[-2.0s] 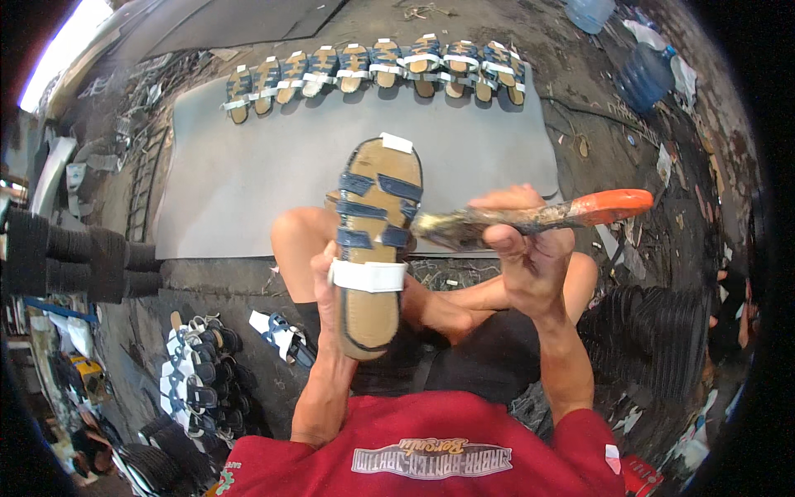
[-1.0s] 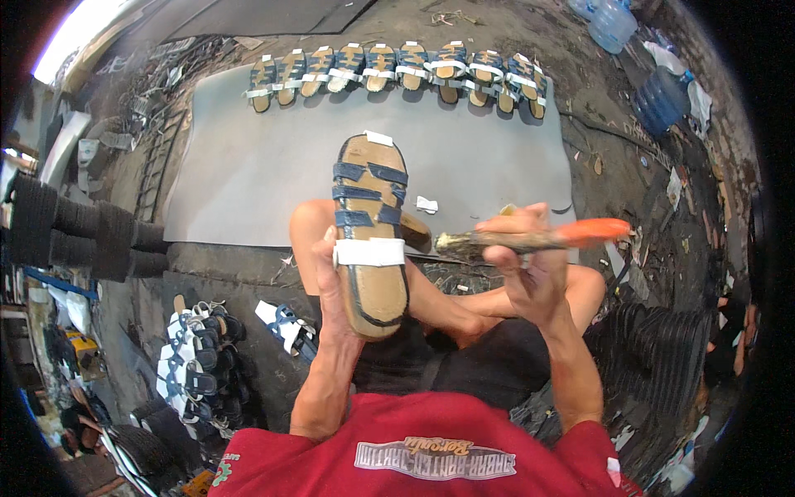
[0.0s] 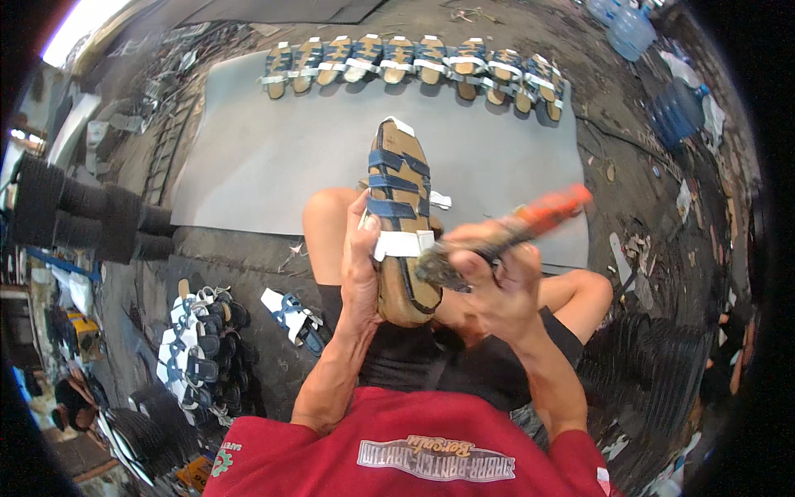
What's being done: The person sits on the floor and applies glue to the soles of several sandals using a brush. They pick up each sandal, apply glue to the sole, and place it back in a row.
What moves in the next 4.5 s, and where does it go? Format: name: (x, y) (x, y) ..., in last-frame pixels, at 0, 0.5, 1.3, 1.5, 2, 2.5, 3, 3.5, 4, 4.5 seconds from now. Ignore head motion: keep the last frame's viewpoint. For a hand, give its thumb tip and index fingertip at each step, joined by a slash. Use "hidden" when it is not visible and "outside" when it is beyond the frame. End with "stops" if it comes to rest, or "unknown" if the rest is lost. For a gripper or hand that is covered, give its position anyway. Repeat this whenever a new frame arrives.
blue and white strapped sandal: (401, 217) (388, 205) (356, 188) (389, 207) (398, 221) (370, 213) (363, 204) (378, 199) (431, 216) (424, 137)
orange-handled glue brush: (503, 236) (531, 260) (555, 287) (540, 240) (518, 205) (594, 198) (548, 236) (535, 244) stops
wooden shoe last: (390, 267) (379, 262) hidden hidden hidden hidden (379, 246) (390, 228) (440, 230) (470, 227)
left hand: (362, 212)/(382, 191) (347, 204)/(384, 194) (318, 201)/(368, 185) (384, 211)/(385, 196) (341, 219)/(402, 210) (318, 222)/(388, 198) (360, 222)/(385, 203) (348, 215)/(387, 195) (434, 232)/(413, 206) (410, 120)/(422, 115)
right hand: (451, 263)/(448, 250) (463, 278)/(461, 254) (472, 308)/(477, 284) (439, 268)/(443, 236) (447, 235)/(458, 215) (602, 188)/(574, 187) (559, 234)/(545, 237) (538, 244)/(534, 252) (460, 269)/(469, 244) (499, 262)/(495, 238)

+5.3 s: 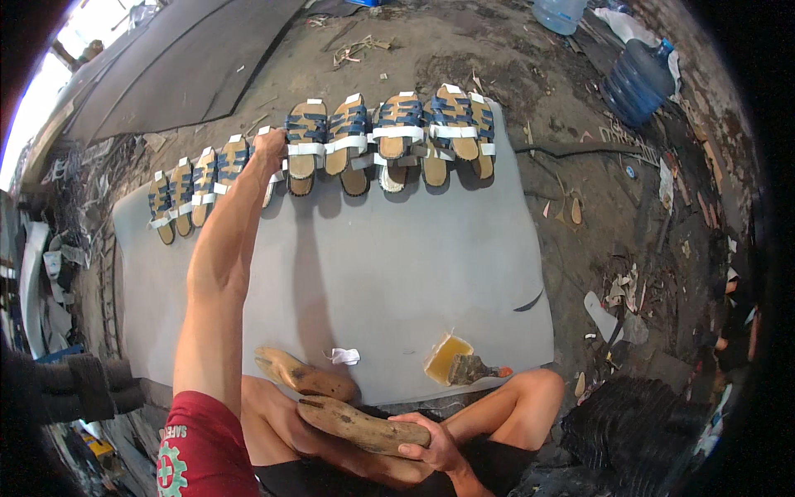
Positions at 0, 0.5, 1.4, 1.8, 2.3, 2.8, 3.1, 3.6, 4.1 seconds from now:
wooden shoe last: (363, 426) (363, 434) (396, 491) (369, 476) (320, 493) outside outside (340, 450) (380, 384)
blue and white strapped sandal: hidden hidden outside outside outside (191, 467) outside (178, 477) (198, 490)
left hand: (287, 129)/(290, 133) (244, 136)/(254, 141) (280, 474)/(269, 483) (294, 469)/(282, 481) outside outside outside/(268, 473) (158, 473)/(163, 436) (191, 480)/(198, 455)
right hand: (399, 449)/(393, 421) (412, 448)/(392, 423) outside/(389, 480) outside/(373, 467) outside/(327, 475) outside outside (362, 479)/(367, 446) (386, 399)/(402, 375)

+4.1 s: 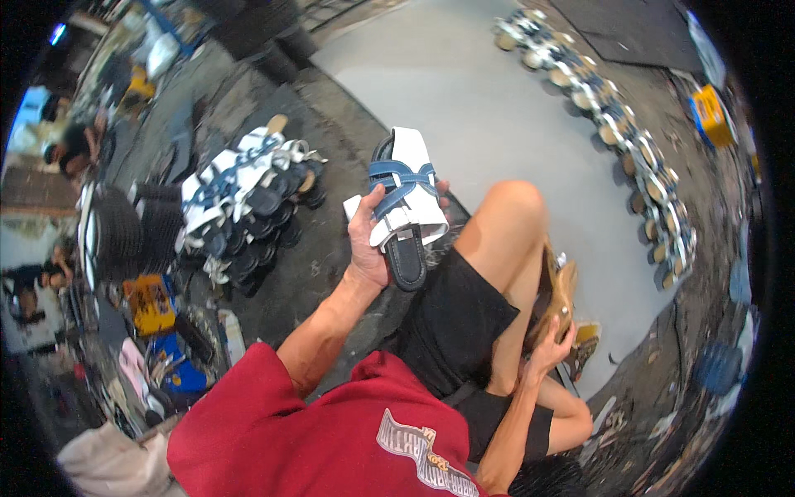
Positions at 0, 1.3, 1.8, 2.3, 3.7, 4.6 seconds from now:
orange-handled glue brush: (581, 358) (581, 358) (581, 358) (581, 358) (589, 361) (607, 347)
wooden shoe last: (558, 304) (506, 330) (554, 346) (536, 310) (524, 334) (527, 338)
blue and white strapped sandal: hidden (434, 157) (570, 269) (538, 264) (527, 311) (531, 316)
blue and white strapped sandal: (404, 205) (331, 277) stops
left hand: (376, 185)/(425, 180) (456, 245)/(456, 221) (556, 263)/(580, 242) (544, 265)/(553, 267) (542, 272)/(558, 294) (547, 276)/(560, 296)
right hand: (559, 317)/(568, 315) (510, 386)/(538, 351) (544, 371)/(576, 348) (540, 311)/(569, 285) (592, 352)/(586, 351) (617, 340)/(610, 332)

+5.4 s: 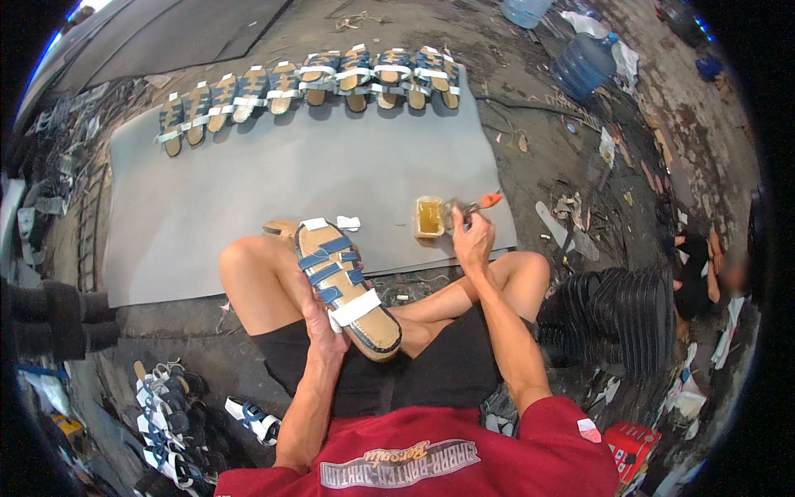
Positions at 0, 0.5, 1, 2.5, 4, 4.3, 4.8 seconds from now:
orange-handled glue brush: (470, 209) (502, 188) (468, 219) (494, 263) (456, 265) (444, 257) (453, 238)
blue and white strapped sandal: (345, 288) (367, 295) (351, 301) (370, 320) (349, 341) (364, 341) (323, 331)
left hand: (296, 275)/(338, 253) (312, 261)/(375, 257) (302, 270)/(358, 262) (324, 326)/(343, 262) (282, 308)/(355, 297) (327, 290)/(372, 285) (272, 288)/(335, 282)
right hand: (454, 210)/(462, 221) (520, 181)/(508, 176) (461, 215)/(458, 222) (435, 282)/(441, 268) (398, 300)/(398, 273) (385, 303)/(379, 276) (425, 271)/(420, 253)

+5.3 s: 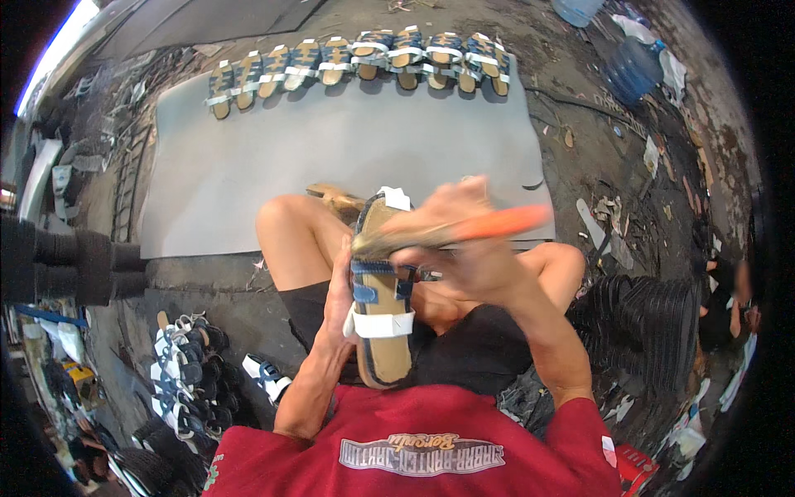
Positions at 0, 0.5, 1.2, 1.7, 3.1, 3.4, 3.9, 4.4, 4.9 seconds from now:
orange-handled glue brush: (450, 232) (474, 214) (516, 193) (503, 205) (462, 236) (514, 224) (456, 226) (503, 197) (448, 243)
blue and white strapped sandal: (383, 286) (333, 275) (340, 252) (403, 262) (399, 267) (371, 256) (360, 258) (352, 262) (350, 264)
left hand: (330, 238)/(384, 232) (295, 238)/(361, 236) (302, 241)/(350, 227) (370, 243)/(407, 234) (366, 242)/(393, 233) (320, 238)/(373, 236) (308, 242)/(365, 235) (303, 250)/(362, 249) (302, 248)/(353, 239)
right hand: (404, 259)/(400, 233) (458, 229)/(463, 222) (501, 186)/(504, 202) (466, 213)/(465, 195) (409, 258)/(406, 233) (457, 249)/(451, 229) (410, 250)/(407, 227) (443, 225)/(438, 207) (394, 270)/(388, 247)

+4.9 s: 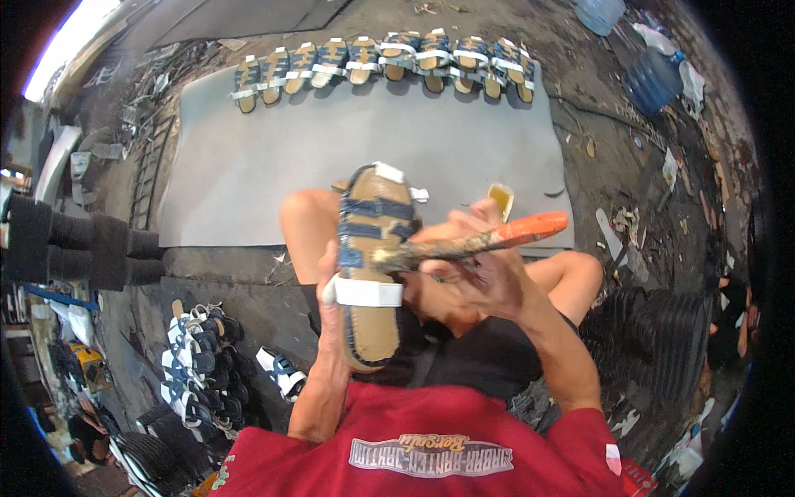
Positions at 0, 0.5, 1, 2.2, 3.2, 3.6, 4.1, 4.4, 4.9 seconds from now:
orange-handled glue brush: (472, 244) (512, 230) (476, 247) (463, 278) (475, 319) (498, 273) (497, 322) (487, 298) (524, 262)
wooden shoe last: hidden hidden (384, 299) hidden hidden (350, 263) (344, 250) (334, 246) hidden
blue and white strapped sandal: (373, 261) (382, 266) (398, 254) (375, 242) (328, 235) (349, 227) (342, 214) (329, 209) (338, 218)
left hand: (326, 243)/(376, 237) (333, 247)/(383, 243) (354, 240)/(383, 230) (327, 224)/(366, 207) (289, 225)/(335, 210) (307, 215)/(340, 196) (301, 208)/(342, 195) (284, 208)/(327, 193) (294, 226)/(334, 205)
right hand: (419, 268)/(414, 246) (449, 255)/(449, 223) (410, 274)/(405, 243) (415, 292)/(410, 261) (417, 328)/(417, 303) (418, 307)/(413, 282) (422, 341)/(422, 298) (427, 320)/(434, 301) (467, 279)/(467, 258)

